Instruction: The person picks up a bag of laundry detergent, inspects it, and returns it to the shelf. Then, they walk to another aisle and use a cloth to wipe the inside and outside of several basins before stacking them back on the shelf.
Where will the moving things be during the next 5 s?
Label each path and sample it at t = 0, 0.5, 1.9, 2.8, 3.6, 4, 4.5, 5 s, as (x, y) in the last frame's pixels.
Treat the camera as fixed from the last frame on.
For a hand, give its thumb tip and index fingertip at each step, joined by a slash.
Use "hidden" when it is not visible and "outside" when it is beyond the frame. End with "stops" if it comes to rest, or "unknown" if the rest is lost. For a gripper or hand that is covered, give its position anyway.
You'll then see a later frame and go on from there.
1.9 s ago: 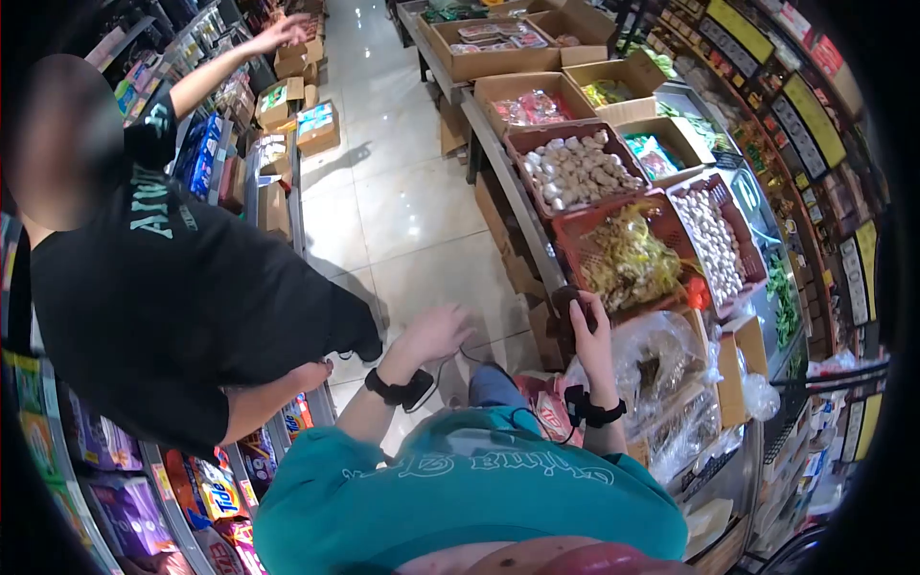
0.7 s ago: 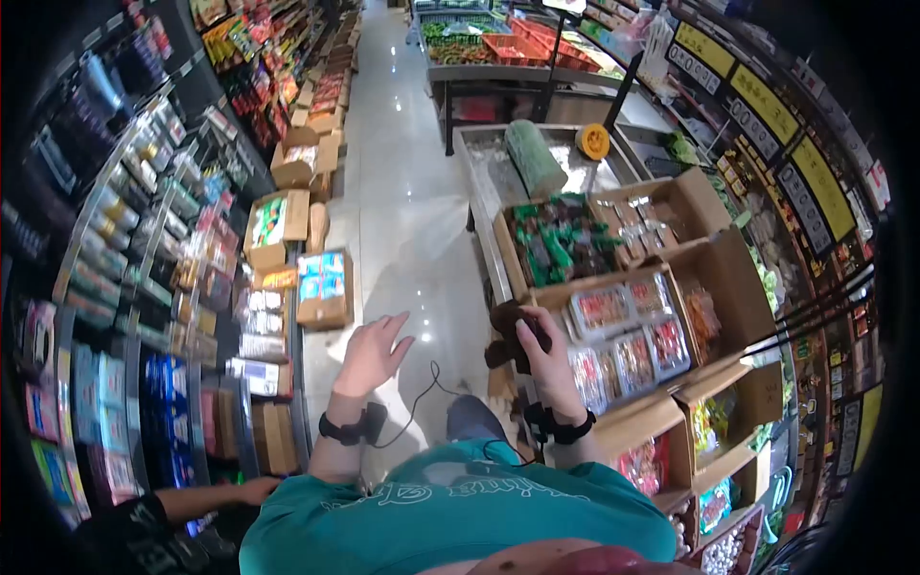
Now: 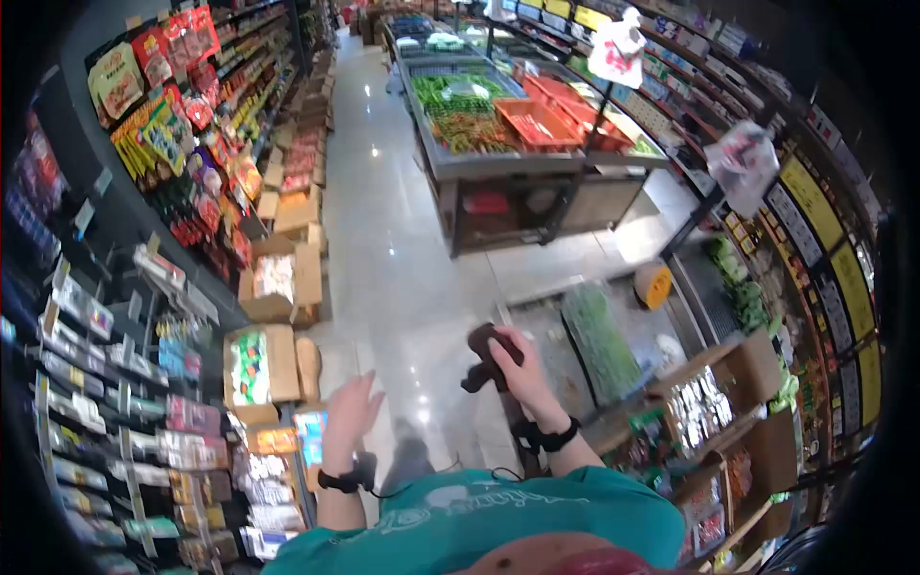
brown cloth: (489, 355) (483, 198) (667, 152) (723, 158) (712, 127) (699, 113) (655, 73) (634, 67)
left hand: (383, 400)/(372, 377) (421, 207)/(423, 196) (643, 153)/(650, 155) (697, 146)/(696, 146) (684, 127)/(680, 127) (677, 115)/(673, 115) (637, 84)/(631, 83) (609, 56)/(605, 54)
right hand: (493, 344)/(491, 332) (491, 188)/(492, 188) (668, 148)/(669, 153) (727, 154)/(727, 158) (715, 123)/(716, 123) (698, 111)/(700, 111) (654, 74)/(654, 72) (633, 66)/(635, 67)

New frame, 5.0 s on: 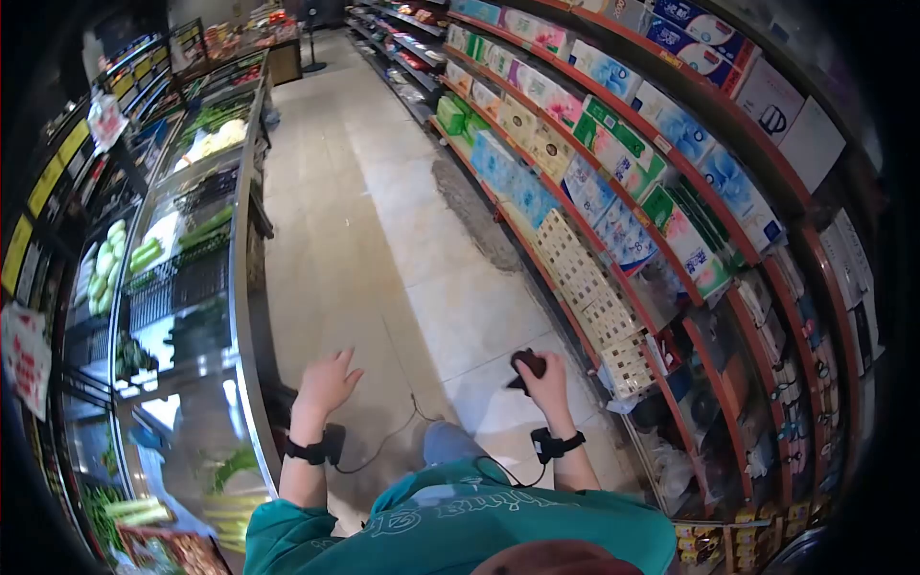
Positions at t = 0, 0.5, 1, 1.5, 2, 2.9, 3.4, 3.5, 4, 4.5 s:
brown cloth: (528, 367) (457, 189) (354, 95) (351, 75) (296, 59) (321, 30) (325, 26) (330, 24) (353, 18) (375, 16)
left hand: (360, 374)/(348, 349) (327, 200)/(324, 190) (273, 144)/(270, 139) (307, 74)/(313, 68) (270, 80)/(271, 80) (302, 46)/(303, 45) (322, 29)/(325, 30) (327, 26)/(330, 27) (345, 17)/(348, 19) (342, 23)/(343, 24)
right hand: (519, 366)/(536, 357) (453, 182)/(467, 186) (353, 89)/(362, 92) (351, 72)/(357, 73) (295, 59)/(300, 57) (319, 30)/(323, 29) (322, 24)/(328, 21) (327, 24)/(335, 21) (351, 18)/(355, 17) (374, 14)/(379, 15)

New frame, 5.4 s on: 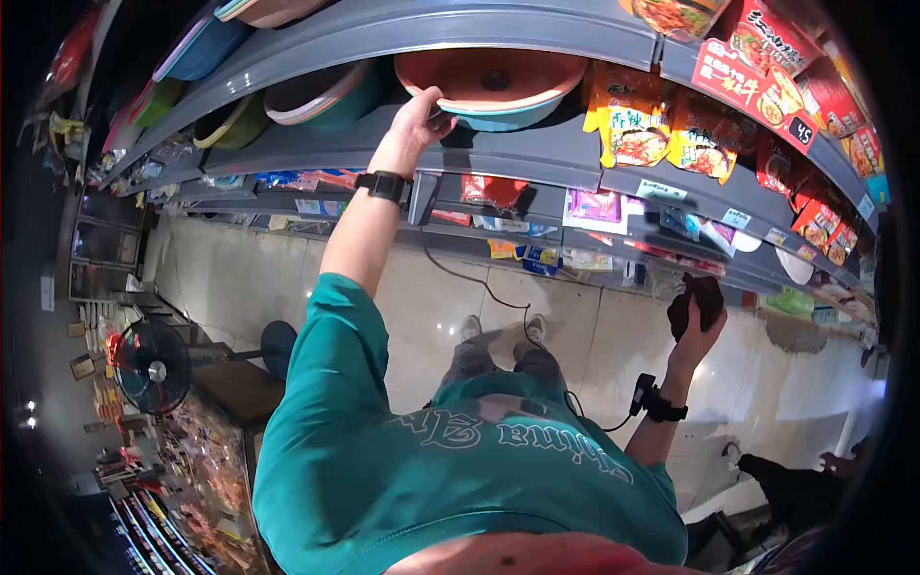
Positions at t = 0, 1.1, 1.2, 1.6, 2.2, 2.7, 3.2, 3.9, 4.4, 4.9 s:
brown cloth: (696, 303) (423, 203) (418, 195) (410, 114) (371, 163) (378, 172) (390, 190) (400, 103) (373, 144) (377, 142)
stack of basins with an orange one on top: (492, 86) (460, 140) (454, 141) (461, 145) (449, 142) (445, 142) (444, 138) (457, 144) (449, 143) (448, 140)
left hand: (441, 92)/(443, 95) (393, 200)/(408, 182) (388, 202)/(406, 180) (393, 205)/(407, 183) (387, 204)/(401, 182) (383, 203)/(400, 182) (383, 204)/(400, 189) (398, 216)/(410, 196) stops
right hand: (696, 299)/(713, 292) (430, 217)/(417, 190) (426, 206)/(412, 185) (423, 118)/(422, 103) (381, 161)/(367, 149) (388, 167)/(372, 162) (397, 191)/(384, 191) (410, 106)/(407, 91) (375, 137)/(372, 115) (377, 143)/(379, 125)

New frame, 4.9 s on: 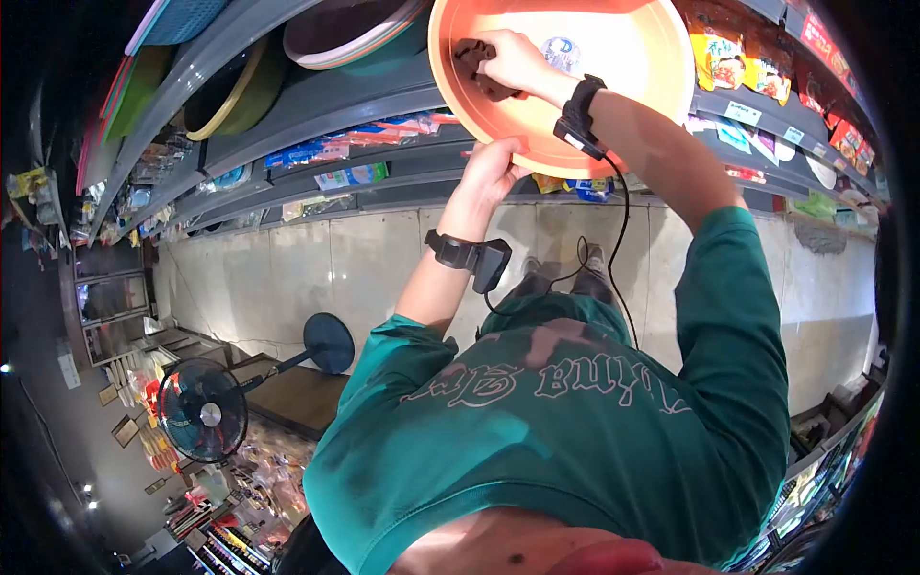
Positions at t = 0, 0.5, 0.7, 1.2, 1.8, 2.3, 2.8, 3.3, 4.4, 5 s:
brown cloth: (479, 68) (470, 58) (512, 16) (605, 131) (518, 124) (658, 79) (616, 231) (604, 200) (757, 157) (756, 105)
stack of basins with an orange one on top: (561, 62) (561, 54) (580, 67) (583, 62) (582, 68) (610, 101) (619, 124) (631, 149) (601, 137) (646, 182)
left hand: (523, 145)/(524, 126) (531, 142)/(531, 125) (532, 143)/(529, 119) (537, 143)/(530, 113) (535, 153)/(536, 128) (559, 192)/(541, 149) (587, 236)/(563, 197) (591, 264)/(577, 238) (586, 263)/(586, 237) (605, 297)/(607, 263)
right hand: (483, 68)/(475, 47) (484, 56)/(473, 38) (521, 6)/outside (598, 116)/(593, 121) (529, 123)/(531, 116) (661, 92)/(658, 87) (629, 236)/(622, 214) (624, 212)/(628, 194) (753, 185)/(766, 155) (754, 127)/(754, 91)

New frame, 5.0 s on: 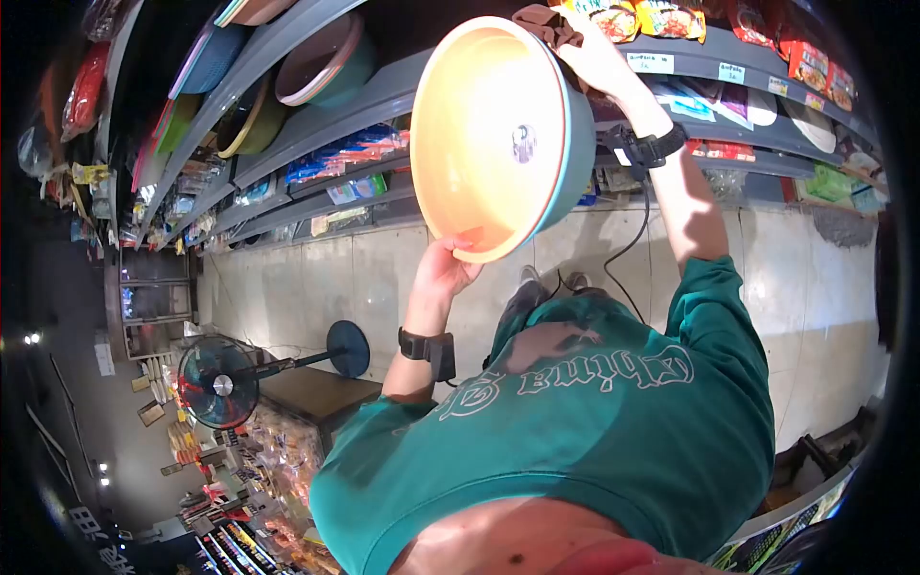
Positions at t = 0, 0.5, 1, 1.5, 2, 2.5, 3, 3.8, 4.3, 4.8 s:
brown cloth: (545, 26) (501, 213) (641, 200) (634, 197) (511, 148) (487, 203) (492, 241) (419, 348) (392, 355) (403, 312)
stack of basins with an orange one on top: (500, 139) (436, 65) (455, 22) (468, 23) stops
stack of basins with a pink elephant-print one on top: (325, 62) (325, 62) (325, 62) (325, 62) (325, 62) (325, 62) (315, 72) (300, 174) (402, 317) (375, 290)
left hand: (466, 240)/(477, 215) (432, 138)/(453, 121) (452, 44)/(452, 40) (406, 67)/(419, 73) (289, 117)/(301, 118) (287, 90)/(293, 96) (301, 89)/(305, 86) (296, 220)/(304, 202) (360, 326)/(369, 294) (345, 303)/(350, 276)
right hand: (552, 46)/(539, 15) (524, 213)/(505, 193) (642, 202)/(644, 178) (636, 203)/(634, 178) (518, 150)/(513, 126) (490, 206)/(491, 185) (494, 248)/(497, 225) (427, 357)/(417, 336) (398, 368)/(399, 347) (392, 332)/(401, 317)

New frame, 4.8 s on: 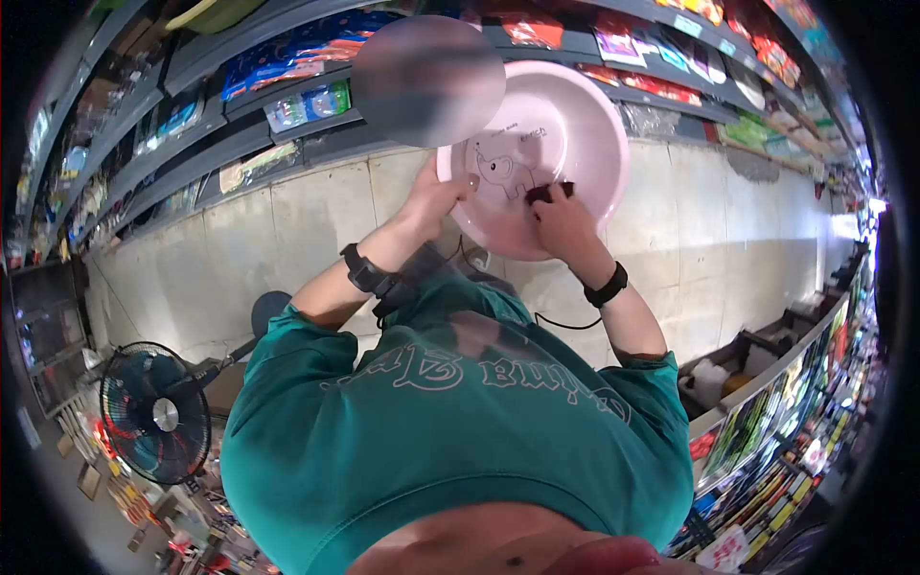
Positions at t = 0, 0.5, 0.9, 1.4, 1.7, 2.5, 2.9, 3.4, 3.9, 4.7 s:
brown cloth: (548, 193) (387, 115) (468, 36) (495, 41) (456, 49) (461, 76) (513, 31) (480, 60) (523, 17) (488, 64)
stack of basins with a pink elephant-print one on top: (532, 160) (439, 88) (454, 61) (467, 27) (458, 17) (453, 21) (479, 29) (472, 24) (462, 23) (464, 22)
left hand: (473, 185)/(468, 148) (378, 131)/(373, 94) (402, 107)/(388, 75) (434, 75)/(407, 53) (438, 73)/(399, 51) (431, 90)/(391, 63) (446, 98)/(412, 66) (442, 93)/(409, 64) (440, 89)/(403, 67) (448, 74)/(401, 55)
right hand: (533, 222)/(536, 203) (402, 147)/(378, 122) (472, 61)/(459, 37) (510, 65)/(493, 54) (493, 63)/(461, 49) (498, 88)/(478, 69) (529, 35)/(520, 29) (510, 93)/(484, 64) (544, 33)/(529, 10) (513, 58)/(487, 42)

